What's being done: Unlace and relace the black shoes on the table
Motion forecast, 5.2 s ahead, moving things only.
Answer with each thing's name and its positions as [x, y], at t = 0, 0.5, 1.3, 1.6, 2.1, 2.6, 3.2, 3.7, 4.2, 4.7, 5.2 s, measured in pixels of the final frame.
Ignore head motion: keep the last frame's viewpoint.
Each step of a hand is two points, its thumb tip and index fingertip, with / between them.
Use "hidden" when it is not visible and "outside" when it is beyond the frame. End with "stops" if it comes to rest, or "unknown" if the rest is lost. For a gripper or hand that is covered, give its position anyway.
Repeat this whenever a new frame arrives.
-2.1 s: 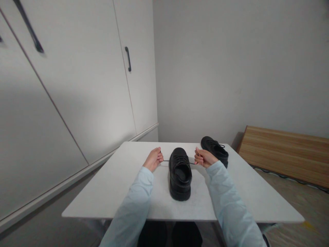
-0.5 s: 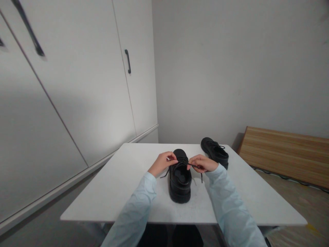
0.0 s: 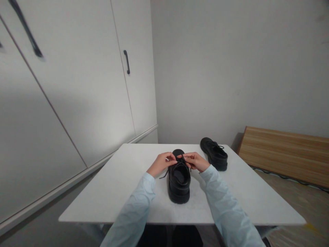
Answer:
right hand: [183, 158]/[177, 158] [183, 158]/[178, 158] [182, 158]/[179, 161] [182, 158]/[179, 161] [180, 160]/[179, 163] [180, 159]/[177, 160] [181, 159]/[180, 163] [181, 158]/[179, 160] [181, 159]/[182, 160] [182, 158]/[184, 160] [183, 159]/[186, 161]

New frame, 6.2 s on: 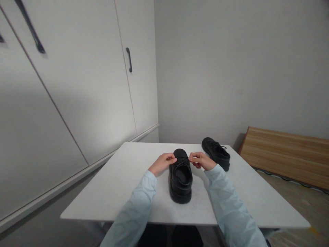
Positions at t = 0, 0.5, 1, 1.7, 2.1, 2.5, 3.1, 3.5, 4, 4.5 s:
black leather shoe: [181, 176] [181, 176] [181, 176] [181, 176] [181, 176] [180, 176] [180, 177] [189, 165] [199, 150] [199, 152]
black shoelace: [182, 161] [181, 161] [181, 162] [198, 143] stops
left hand: [178, 160]/[174, 163] [176, 161]/[173, 164] [175, 162]/[171, 165] [167, 148]/[168, 153] [168, 150]/[168, 154] [168, 152]/[169, 155] [169, 154]/[169, 157] stops
right hand: [188, 159]/[192, 162] [188, 162]/[193, 164] [189, 164]/[194, 165] [190, 153]/[191, 154] [194, 148]/[194, 147] [178, 184]/[176, 177] [181, 191]/[178, 188] [190, 173]/[189, 168] [201, 154]/[200, 149] [201, 158]/[202, 152]

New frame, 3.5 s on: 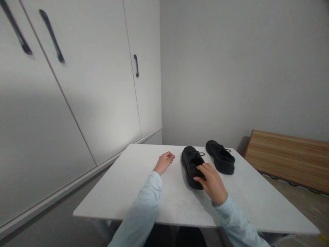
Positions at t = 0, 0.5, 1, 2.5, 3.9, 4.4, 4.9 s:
black leather shoe: [194, 167] [203, 153] [203, 155] [204, 154] [203, 154] [201, 155] [190, 160]
left hand: [174, 156]/[174, 159] [174, 157]/[174, 159] [174, 158]/[175, 160] [177, 159]/[176, 162] [180, 167]/[180, 168] [177, 163]/[178, 164] [171, 151]/[172, 152]
right hand: [196, 176]/[195, 170] [206, 157]/[205, 152] [205, 161]/[207, 155] [183, 173]/[182, 173] [208, 160]/[206, 154] [201, 159]/[200, 158] [186, 170]/[187, 169]

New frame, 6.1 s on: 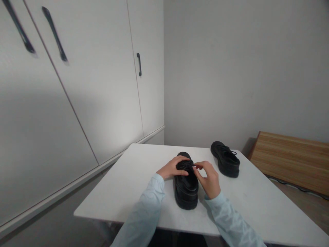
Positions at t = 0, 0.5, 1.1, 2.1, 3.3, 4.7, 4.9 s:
black shoelace: [189, 165] [189, 165] [193, 164] [181, 162] [188, 164] [189, 163] [191, 163]
left hand: [188, 175]/[191, 160] [187, 173]/[190, 160] [188, 172]/[190, 160] [169, 149]/[167, 149] [187, 169]/[187, 162] stops
right hand: [194, 168]/[194, 167] [193, 165]/[192, 168] [224, 155]/[223, 159] [190, 169]/[187, 167] [188, 167]/[189, 165] [189, 160]/[192, 162] [193, 156]/[195, 158]

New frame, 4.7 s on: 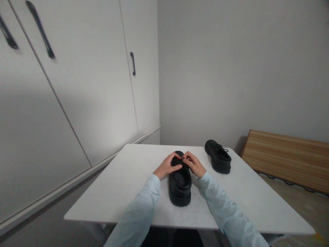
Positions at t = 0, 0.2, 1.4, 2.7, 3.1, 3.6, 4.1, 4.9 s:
left hand: [182, 166]/[181, 160] [182, 166]/[181, 161] [173, 156]/[174, 167] [179, 161]/[183, 159] [178, 161]/[183, 159] [176, 162]/[182, 159] [177, 163]/[183, 159] [181, 163]/[183, 159]
right hand: [183, 159]/[185, 161] [187, 154]/[188, 157] [203, 147]/[200, 149] [183, 159]/[185, 162] [186, 157]/[187, 158] [183, 165]/[184, 163] [184, 158]/[187, 161] [190, 157]/[192, 153]

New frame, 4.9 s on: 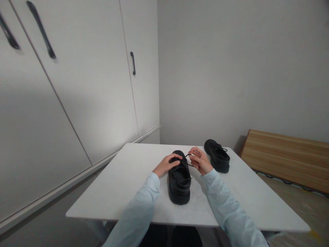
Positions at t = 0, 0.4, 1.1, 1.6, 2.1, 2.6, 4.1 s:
black shoelace: [185, 161] [185, 160] [181, 164] [181, 164] [180, 163] stops
left hand: [180, 162]/[182, 159] [180, 162]/[181, 159] [176, 156]/[174, 159] [180, 163]/[177, 164] [180, 160]/[178, 162] [178, 157]/[177, 159] [177, 159]/[174, 158]
right hand: [189, 156]/[192, 152] [190, 153]/[193, 152] [188, 157]/[187, 146] [182, 172]/[179, 154] [182, 172]/[179, 155] [182, 172]/[179, 155] [183, 168]/[180, 155]

